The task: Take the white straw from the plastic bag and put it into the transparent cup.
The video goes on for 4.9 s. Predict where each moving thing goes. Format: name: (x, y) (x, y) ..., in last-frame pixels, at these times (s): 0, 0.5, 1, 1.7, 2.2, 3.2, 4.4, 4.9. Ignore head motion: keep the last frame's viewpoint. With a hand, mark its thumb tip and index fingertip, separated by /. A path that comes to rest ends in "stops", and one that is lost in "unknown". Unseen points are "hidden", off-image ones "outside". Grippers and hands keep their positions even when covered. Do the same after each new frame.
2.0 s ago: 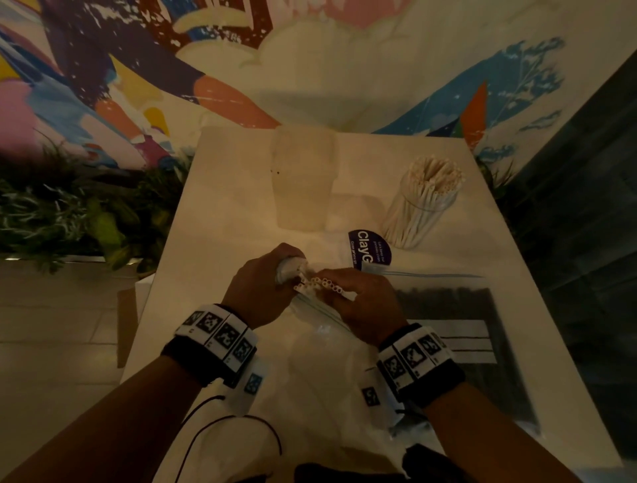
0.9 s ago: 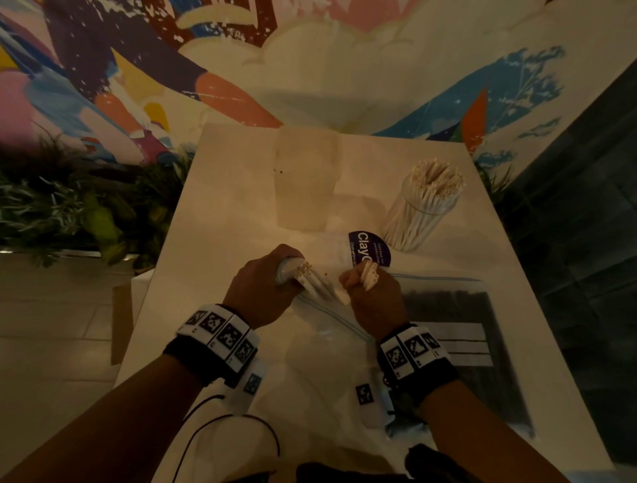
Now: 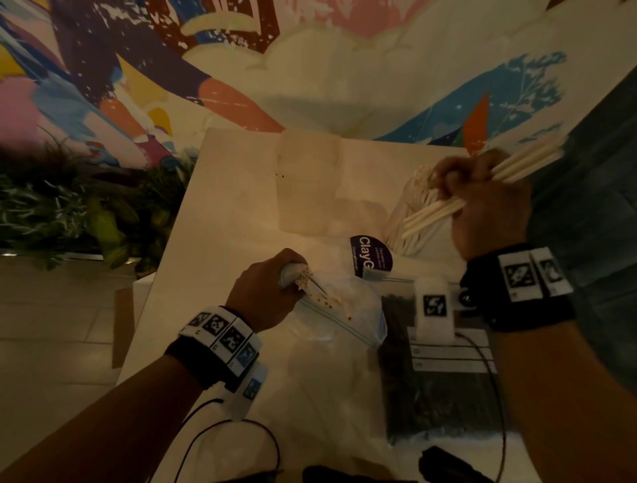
bunch of white straws: (480, 187) (481, 146) (459, 168) hidden hidden hidden hidden hidden
bunch of white straws: hidden hidden hidden hidden hidden (337, 291) (365, 292) (363, 291)
left hand: (306, 290)/(307, 270) (305, 289)/(307, 271) (304, 286)/(306, 269) (306, 285)/(305, 268) (306, 287)/(305, 270) (318, 300)/(316, 260) (311, 288)/(307, 274) (315, 291)/(311, 274)
right hand: (442, 183)/(475, 177) (462, 134)/(478, 134) (466, 134)/(459, 160) (437, 143)/(443, 135) (419, 172)/(433, 159) (323, 285)/(315, 272) (350, 284)/(346, 289) (342, 296)/(345, 302)

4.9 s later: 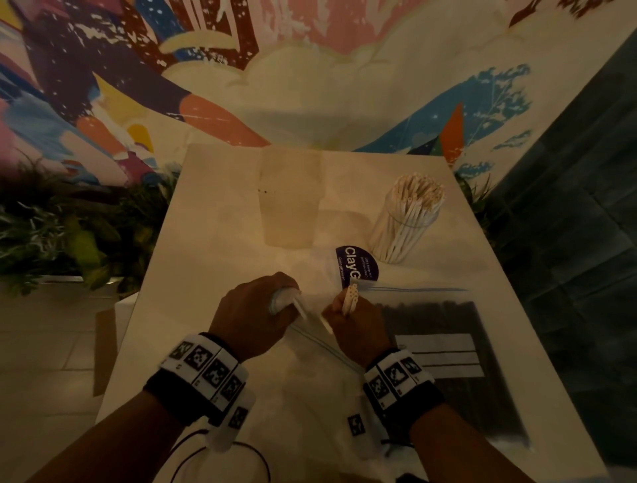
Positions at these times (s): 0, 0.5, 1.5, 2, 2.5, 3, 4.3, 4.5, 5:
clear plastic zip bag: (313, 331) (323, 334) (320, 327) (321, 328) (321, 329) (322, 331) (295, 317) (292, 324) (294, 326)
bunch of white straws: (349, 303) (400, 264) (453, 158) (457, 166) hidden hidden hidden hidden hidden
left hand: (302, 306)/(297, 289) (298, 308)/(295, 294) (291, 304)/(290, 290) (292, 305)/(288, 288) (293, 306)/(291, 294) (294, 308)/(290, 294) (298, 323)/(290, 266) (281, 320)/(280, 263) (293, 319)/(283, 260)
right hand: (329, 309)/(332, 315) (373, 268)/(397, 259) (427, 159)/(436, 150) (456, 127)/(498, 116) (432, 158)/(448, 154) (403, 172)/(421, 155) (300, 333)/(305, 287) (297, 317)/(296, 282) (294, 305)/(284, 293)

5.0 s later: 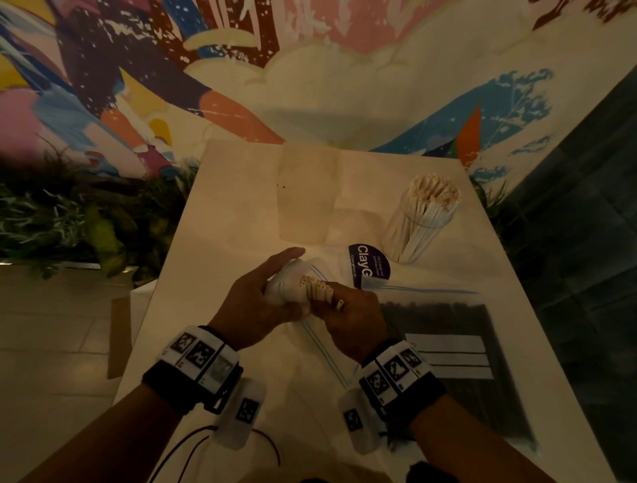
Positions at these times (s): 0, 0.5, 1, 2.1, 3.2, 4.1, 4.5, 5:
clear plastic zip bag: (309, 317) (311, 317) (309, 318) (323, 319) (324, 319) (324, 320) (323, 314) (303, 316)
bunch of white straws: (320, 292) (340, 288) (338, 301) (496, 135) (465, 164) hidden hidden hidden
left hand: (308, 310)/(301, 253) (292, 292)/(288, 281) (296, 301)/(297, 284) (291, 294)/(297, 283) (292, 293)/(296, 281) (292, 295)/(296, 282) (306, 313)/(290, 248) (280, 313)/(276, 252)
right hand: (309, 297)/(299, 284) (326, 288)/(324, 289) (319, 304)/(320, 310) (480, 118)/(493, 113) (465, 116)/(489, 109) (415, 178)/(430, 178) (426, 166)/(433, 160) (315, 318)/(305, 276)

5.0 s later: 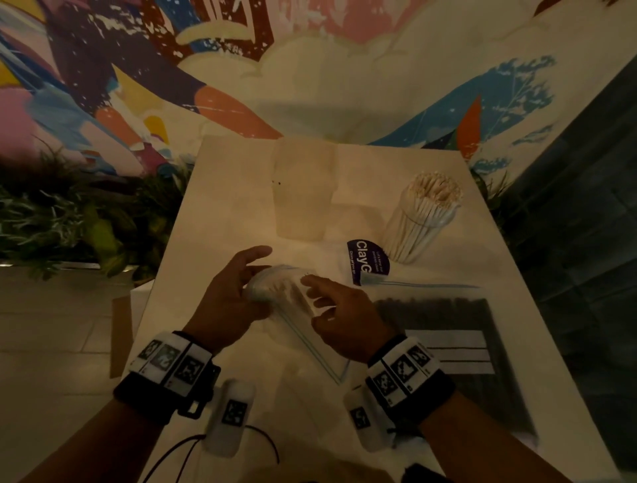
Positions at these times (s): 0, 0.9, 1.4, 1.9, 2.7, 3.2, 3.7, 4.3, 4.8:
clear plastic zip bag: (301, 315) (303, 314) (306, 315) (316, 320) (312, 320) (313, 318) (316, 318) (309, 317) (305, 310)
bunch of white straws: hidden (325, 289) (344, 307) (389, 283) (485, 155) (474, 163) hidden hidden hidden
bunch of white straws: hidden hidden hidden (298, 308) (302, 311) (303, 309) (304, 307) (288, 286) (301, 299)
left hand: (277, 313)/(271, 250) (290, 292)/(286, 264) (283, 297)/(283, 271) (281, 296)/(283, 274) (278, 297)/(275, 275) (277, 295)/(278, 273) (278, 293)/(281, 271) (270, 307)/(278, 253) (271, 301)/(288, 247)
right hand: (313, 317)/(302, 274) (305, 287)/(311, 292) (318, 306)/(325, 313) (369, 271)/(389, 271) (478, 135)/(484, 140) (480, 114)/(526, 106) (437, 156)/(463, 145) (312, 294)/(306, 293) (301, 313)/(297, 278)

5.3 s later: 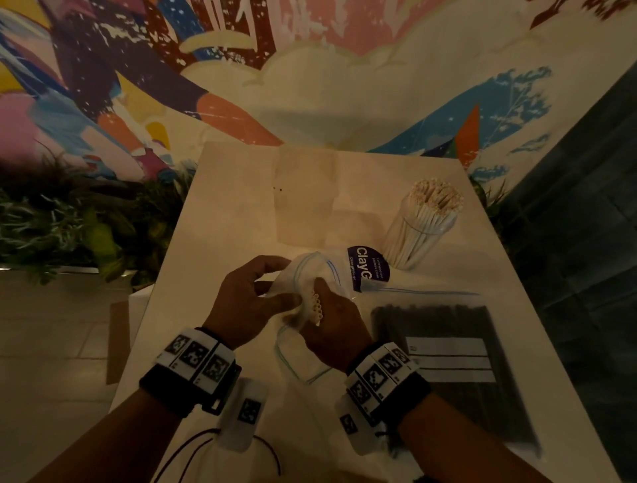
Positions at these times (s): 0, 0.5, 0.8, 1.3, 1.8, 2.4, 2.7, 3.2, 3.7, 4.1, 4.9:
clear plastic zip bag: (303, 313) (305, 311) (310, 311) (323, 312) (314, 318) (321, 338) (313, 327) (315, 331) (279, 369) (292, 357) (325, 374)
bunch of white straws: (317, 309) (337, 291) (342, 292) (378, 268) (338, 292) (397, 312) (411, 319) (386, 347) (433, 370) (383, 301) (399, 298)
left hand: (296, 300)/(291, 267) (277, 283)/(290, 279) (292, 294)/(291, 267) (290, 306)/(297, 303) (295, 302)/(291, 294) (288, 296)/(293, 302) (259, 276)/(253, 278) (269, 337)/(261, 341) (176, 369)/(184, 353) (222, 289)/(219, 294) (260, 302)/(224, 265)
right hand: (285, 309)/(298, 294) (321, 285)/(317, 292) (320, 300)/(314, 304) (346, 268)/(345, 276) (315, 299)/(323, 312) (363, 323)/(354, 316) (377, 315)/(383, 324) (358, 353)/(369, 359) (393, 372)/(400, 381) (349, 307)/(354, 315) (371, 292)/(379, 308)

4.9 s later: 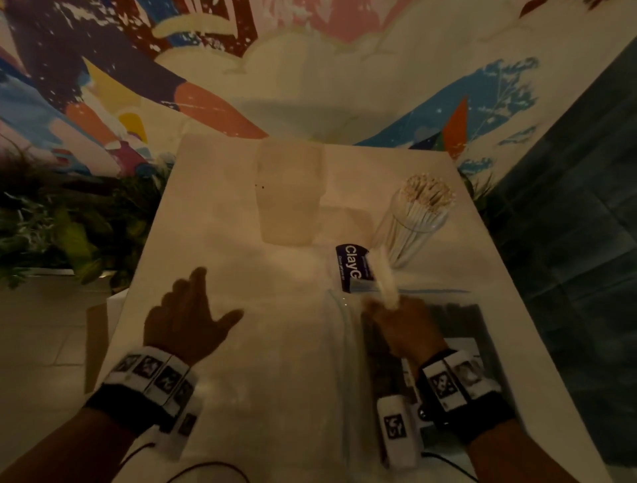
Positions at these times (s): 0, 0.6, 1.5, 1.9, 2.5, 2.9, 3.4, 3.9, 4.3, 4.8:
bunch of white straws: (390, 301) (501, 140) (500, 145) (490, 146) (462, 171) (472, 160) (473, 176) (471, 169) (470, 173) (476, 162)
left hand: (243, 308)/(202, 270) (445, 229)/(399, 175) (441, 228)/(402, 177) (440, 228)/(403, 180) (442, 228)/(422, 196) (440, 229)/(405, 183) (443, 232)/(405, 185) (443, 230)/(405, 182) (437, 229)/(407, 187) (439, 228)/(406, 180)
right hand: (361, 296)/(370, 312) (473, 120)/(451, 152) (475, 124)/(465, 146) (446, 150)/(446, 154) (427, 160)/(436, 173) (439, 150)/(436, 177) (438, 155)/(433, 175) (443, 147)/(434, 173) (436, 154)/(438, 164) (452, 132)/(504, 120)

